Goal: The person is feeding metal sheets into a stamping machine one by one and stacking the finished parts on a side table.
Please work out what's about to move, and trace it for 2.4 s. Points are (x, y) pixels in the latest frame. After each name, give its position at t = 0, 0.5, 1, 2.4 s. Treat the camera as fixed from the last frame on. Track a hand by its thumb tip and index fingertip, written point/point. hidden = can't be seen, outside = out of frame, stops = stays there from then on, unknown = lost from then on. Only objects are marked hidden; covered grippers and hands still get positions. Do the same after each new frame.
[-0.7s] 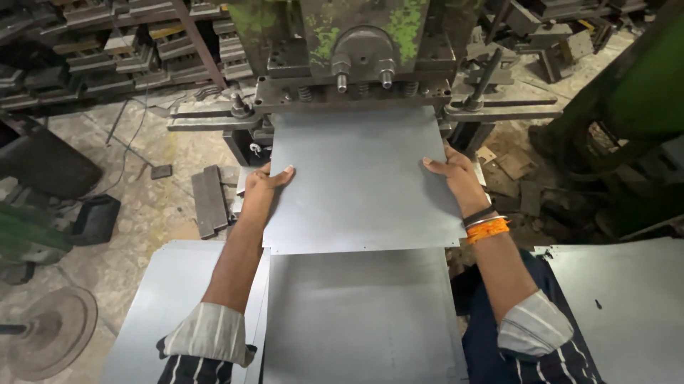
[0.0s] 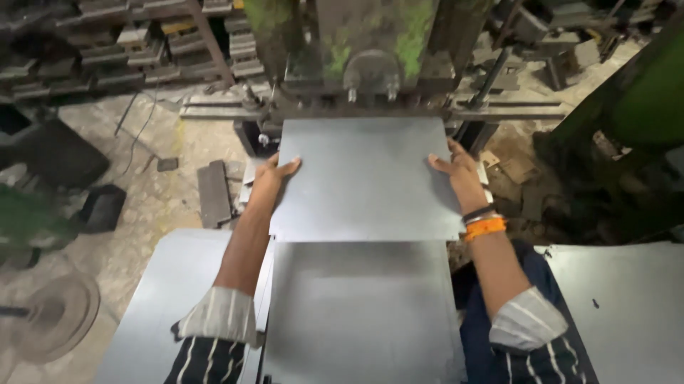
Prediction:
grey metal sheet: (364, 177) (359, 265) (351, 296) (351, 296)
grey metal sheet: (171, 304) (171, 304) (171, 304) (386, 212)
left hand: (299, 161)/(292, 153) (295, 280)/(280, 253) (206, 276)/(179, 270) (317, 231)/(304, 208)
right hand: (430, 160)/(443, 141) (425, 275)/(442, 238) (277, 306)/(271, 288) (457, 222)/(462, 203)

